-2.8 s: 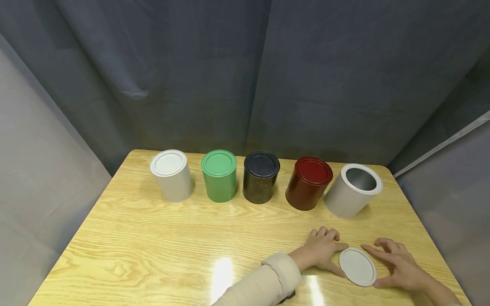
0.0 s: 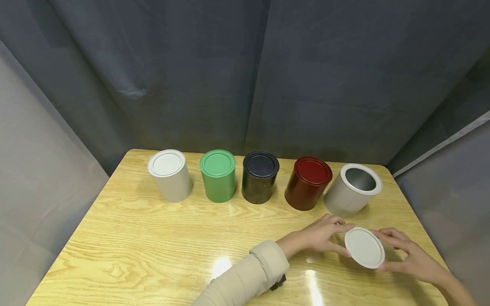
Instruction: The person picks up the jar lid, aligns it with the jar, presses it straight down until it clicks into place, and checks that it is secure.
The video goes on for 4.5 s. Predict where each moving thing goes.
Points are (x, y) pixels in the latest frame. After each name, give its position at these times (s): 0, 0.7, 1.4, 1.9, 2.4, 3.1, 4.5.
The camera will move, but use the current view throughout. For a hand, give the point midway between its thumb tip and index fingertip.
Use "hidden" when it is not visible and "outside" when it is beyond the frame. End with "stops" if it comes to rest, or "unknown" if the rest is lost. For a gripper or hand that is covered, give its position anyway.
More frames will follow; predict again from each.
round light gray jar lid: (364, 247) (367, 242) (368, 237) (370, 227) (371, 218) (372, 200) (367, 176)
left hand: (357, 238) (359, 233) (357, 229) (358, 221) (360, 211) (359, 195) (357, 174)
right hand: (378, 246) (382, 241) (382, 236) (383, 228) (384, 219) (386, 203) (380, 179)

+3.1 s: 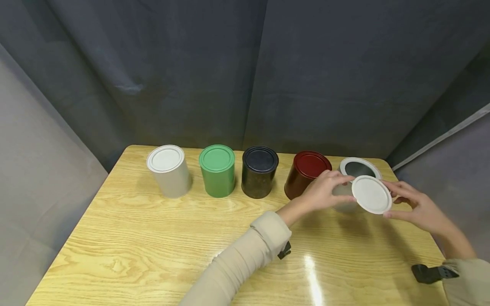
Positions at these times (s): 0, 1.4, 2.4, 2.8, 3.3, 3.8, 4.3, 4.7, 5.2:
round light gray jar lid: (371, 195) (366, 171) (364, 171) (363, 172) stops
left hand: (359, 190) (357, 169) stops
right hand: (385, 197) (379, 173) (378, 171) (377, 172) (375, 171) (374, 172) (375, 172) (375, 173) (381, 174)

